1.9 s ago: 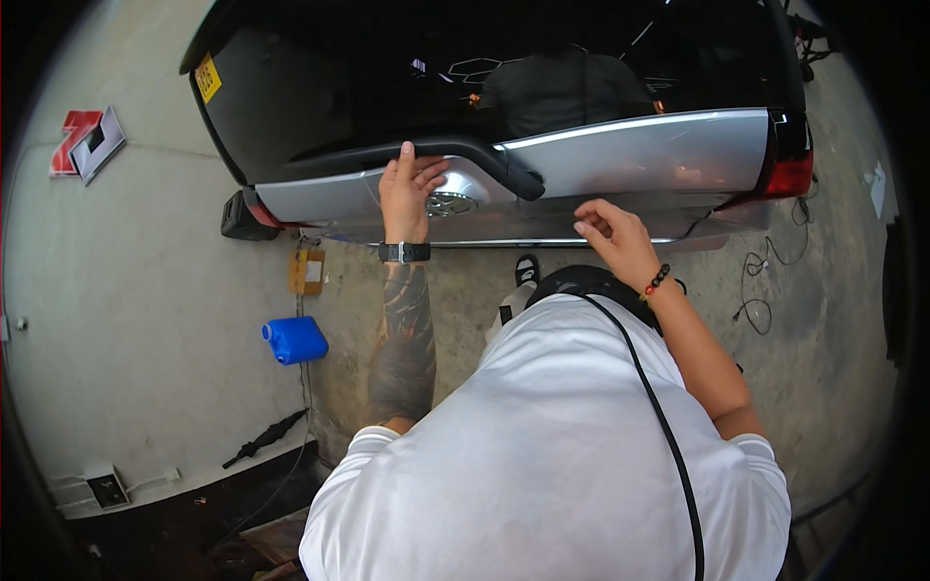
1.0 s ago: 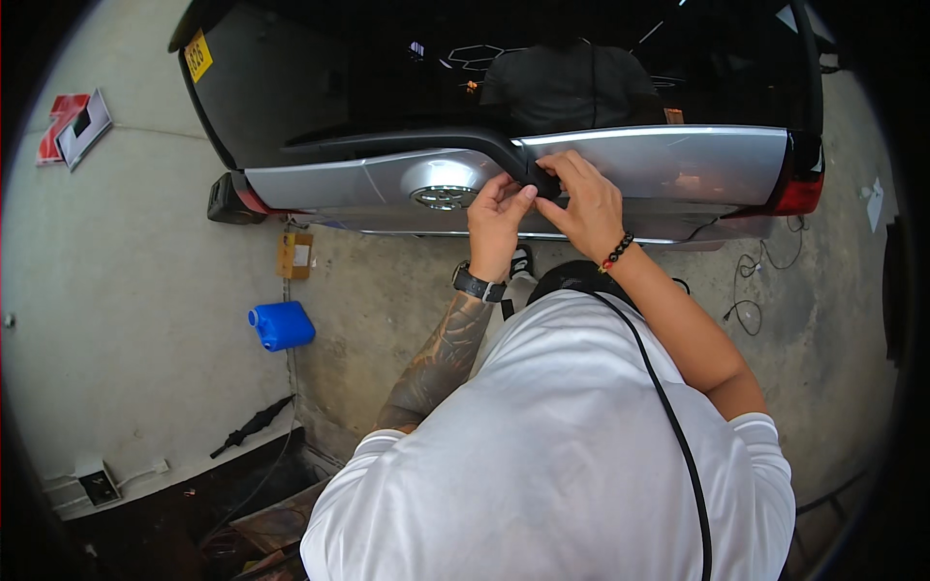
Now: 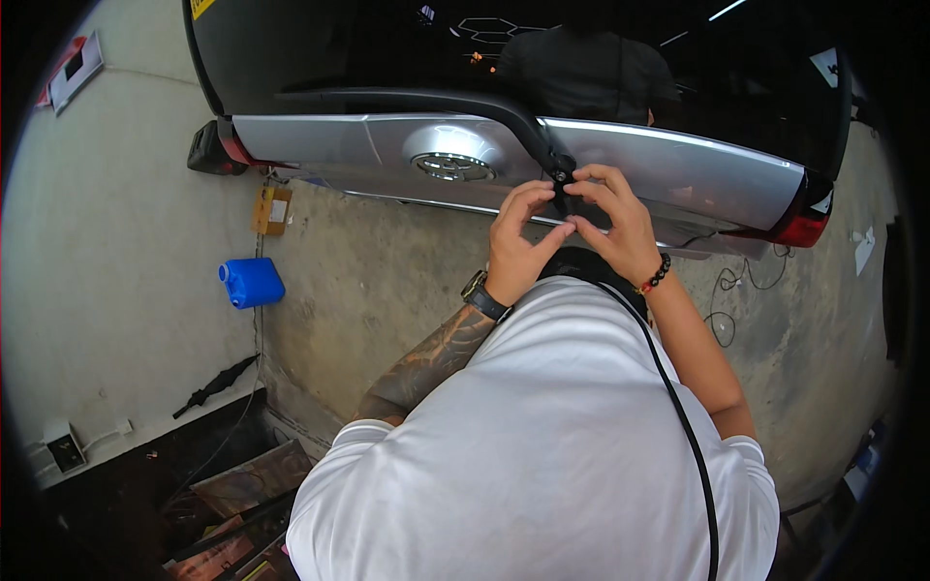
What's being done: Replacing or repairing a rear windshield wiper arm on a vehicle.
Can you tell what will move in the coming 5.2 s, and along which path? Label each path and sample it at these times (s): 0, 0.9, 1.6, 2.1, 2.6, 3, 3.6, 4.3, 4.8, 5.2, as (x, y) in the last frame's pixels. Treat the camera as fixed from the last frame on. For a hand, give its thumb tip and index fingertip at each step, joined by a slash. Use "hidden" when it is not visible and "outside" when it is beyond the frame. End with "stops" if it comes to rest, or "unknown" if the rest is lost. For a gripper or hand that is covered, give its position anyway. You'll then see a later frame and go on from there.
left hand: (565, 225)/(551, 188) (553, 213)/(559, 185) (539, 202)/(543, 173) (497, 285)/(504, 278) (560, 344)/(561, 332) (634, 395)/(629, 397) (626, 419)/(633, 415) (677, 395)/(683, 393) (660, 384)/(663, 384) (642, 399)/(648, 402)
right hand: (579, 218)/(571, 183) (638, 314)/(649, 298) (581, 394)/(593, 384) (575, 449)/(579, 444) (498, 475)/(499, 473) (528, 480)/(529, 477) (613, 497)/(615, 492) (563, 493)/(563, 487) (571, 459)/(564, 454) (641, 414)/(645, 416)

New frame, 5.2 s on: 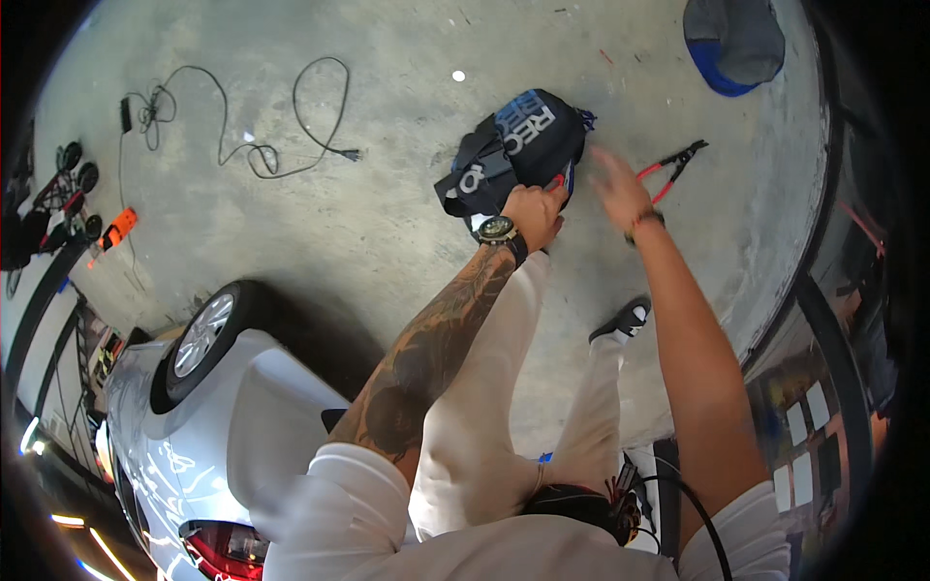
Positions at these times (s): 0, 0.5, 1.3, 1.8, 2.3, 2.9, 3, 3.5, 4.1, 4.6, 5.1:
black Recaro tool bag: (520, 148) (514, 162) (492, 179) (533, 142) (518, 147) (513, 156) stops
chrome Y-shaped socket wrench: hidden hidden hidden hidden (506, 158) (515, 156) (526, 157) (549, 340) outside outside outside
left hand: (555, 223)/(559, 193) (571, 286)/(569, 273) (553, 156)/(542, 146) (530, 155)/(503, 109) (481, 140)/(457, 102) (496, 398)/(489, 365) (498, 398)/(490, 366) (542, 374)/(534, 358) outside outside outside/(370, 579)
right hand: (593, 180)/(598, 152) (593, 148)/(598, 146) (506, 221)/(509, 203) (518, 198)/(516, 175) (527, 158)/(533, 134) (521, 150)/(527, 141) (528, 146)/(532, 138) (631, 330)/(602, 307) outside outside outside

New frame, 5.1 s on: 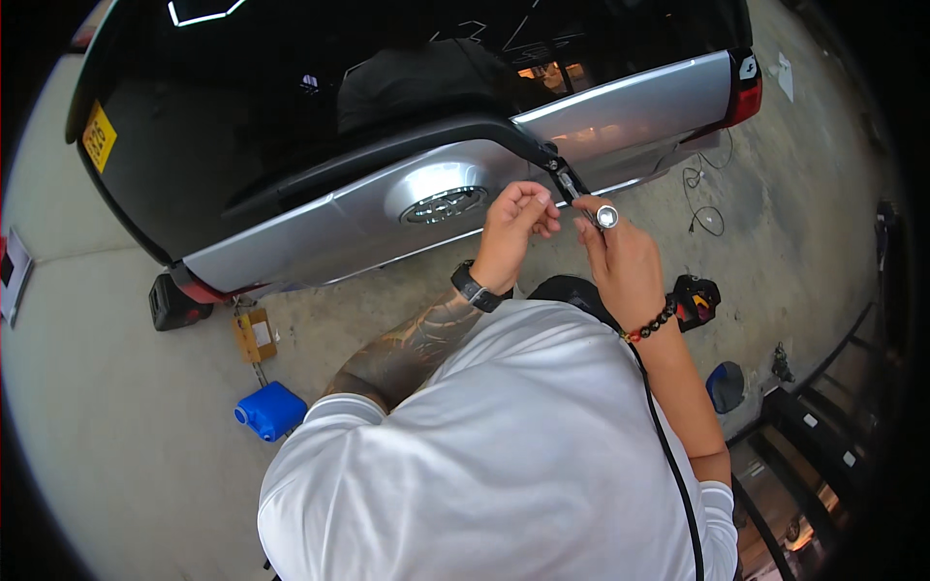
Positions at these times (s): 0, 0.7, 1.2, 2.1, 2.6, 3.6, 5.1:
chrome Y-shaped socket wrench: (593, 211) (589, 213) (587, 209) (578, 212) (581, 205) (587, 203) (636, 263)
left hand: (543, 195)/(548, 195) (556, 190)/(559, 190) (555, 199)/(560, 179) (555, 194)/(569, 180) (557, 191)/(574, 179) (553, 191)/(573, 179) (530, 186)/(536, 175)
right hand: (584, 222)/(583, 208) (574, 207)/(568, 206) (575, 202)/(568, 205) (584, 224)/(599, 215) (585, 215)/(580, 232) (579, 197)/(567, 236) (618, 246)/(601, 270)

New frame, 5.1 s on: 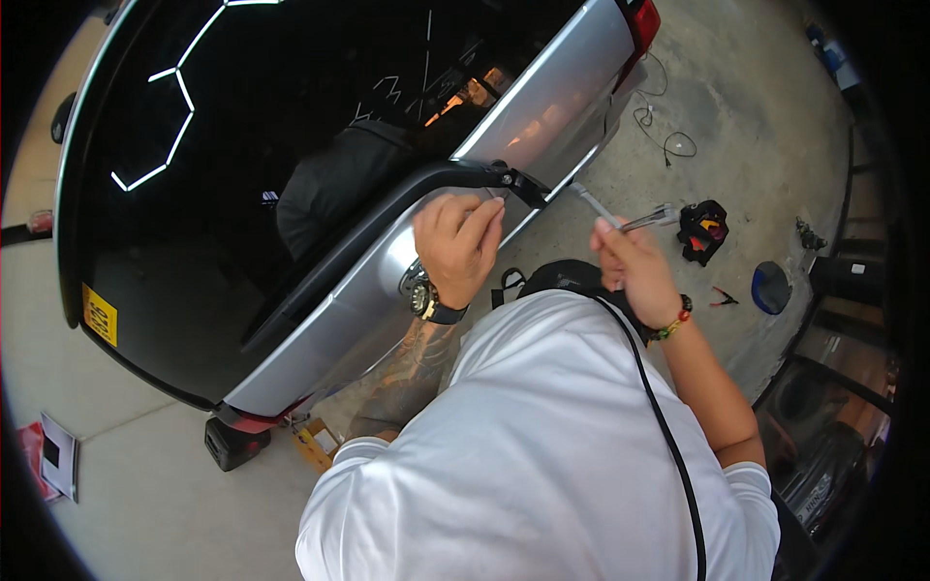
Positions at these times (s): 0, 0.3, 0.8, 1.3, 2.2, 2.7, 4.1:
black rear wiper arm: (392, 203) (375, 214) (367, 212) (365, 212) (376, 225) (371, 217) (387, 218)
chrome Y-shaped socket wrench: (620, 229) (658, 228) (662, 230) (634, 233) (605, 230) (631, 230) (545, 212)
left hand: (494, 210)/(494, 198) (479, 193)/(482, 165) (475, 189)/(476, 164) (402, 210)/(396, 175) (473, 189)/(484, 157) (472, 193)/(485, 166) (483, 185)/(494, 166)
right hand: (597, 223)/(594, 252) (648, 216)/(637, 237) (650, 220)/(640, 241) (614, 221)/(600, 234) (585, 219)/(575, 234) (612, 219)/(599, 232) (534, 208)/(552, 211)

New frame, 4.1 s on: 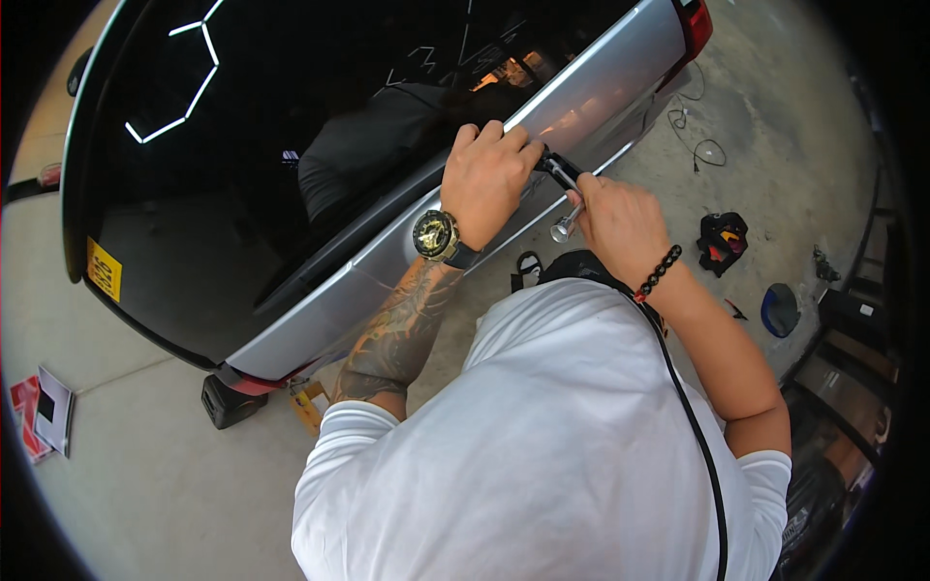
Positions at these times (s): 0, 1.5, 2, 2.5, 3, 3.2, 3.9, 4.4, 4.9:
black wiper pivot cap: (567, 173) (567, 173) (567, 173) (567, 173) (567, 173) (567, 173) (550, 161) (539, 159) (551, 159)
black rear wiper arm: (418, 186) (437, 174) (454, 187) (447, 200) (447, 195) (447, 188) (406, 192) stops
chrome Y-shaped socket wrench: (584, 200) (715, 223) (644, 210) (640, 211) (631, 214) (621, 200) (575, 173) (571, 148) (697, 229)
left hand: (525, 164)/(538, 146) (539, 184)/(531, 154) (524, 221)/(509, 187) (529, 227)/(496, 203) (534, 223)/(504, 204) (537, 216)/(507, 195) (497, 274)/(486, 263) (518, 327)/(508, 319) (509, 346)/(503, 341)
right hand: (574, 195)/(592, 200) (691, 214)/(698, 234) (627, 211)/(642, 219) (625, 211)/(640, 218) (611, 209)/(628, 218) (604, 196)/(607, 205) (549, 161)/(553, 178) (533, 136)/(558, 161) (682, 221)/(684, 226)

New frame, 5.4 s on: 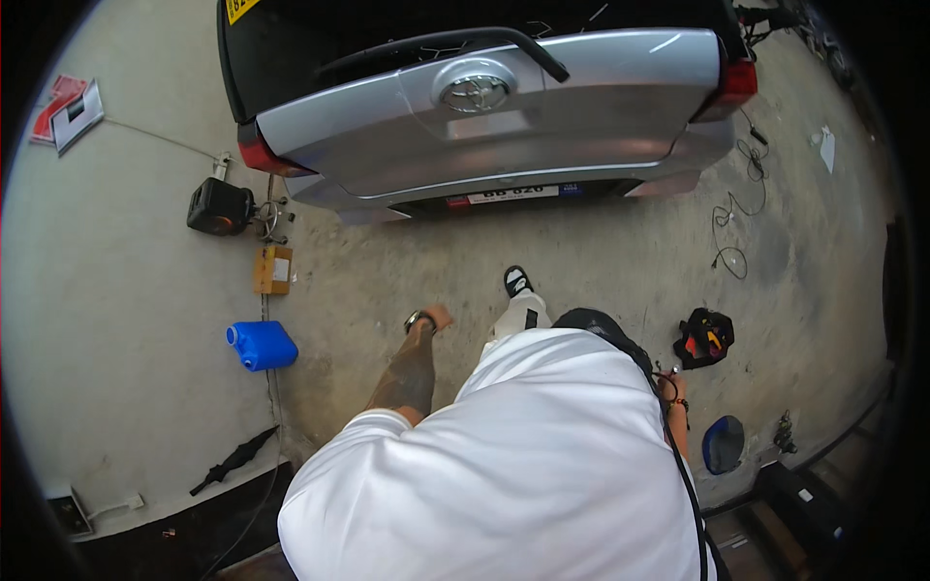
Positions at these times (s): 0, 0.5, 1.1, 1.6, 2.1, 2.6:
chrome Y-shaped socket wrench: (668, 375) (677, 405) (686, 438) (711, 366) hidden hidden
left hand: (453, 321)/(444, 319) (544, 336)/(539, 324) (597, 250)/(594, 241) (555, 344)/(550, 334) (622, 362)/(616, 348) (510, 392)/(502, 388)
right hand: (660, 371)/(657, 375) (639, 450)/(637, 454) (692, 430)/(686, 430) (713, 366)/(707, 363) (708, 370)/(702, 373) (701, 414)/(699, 414)

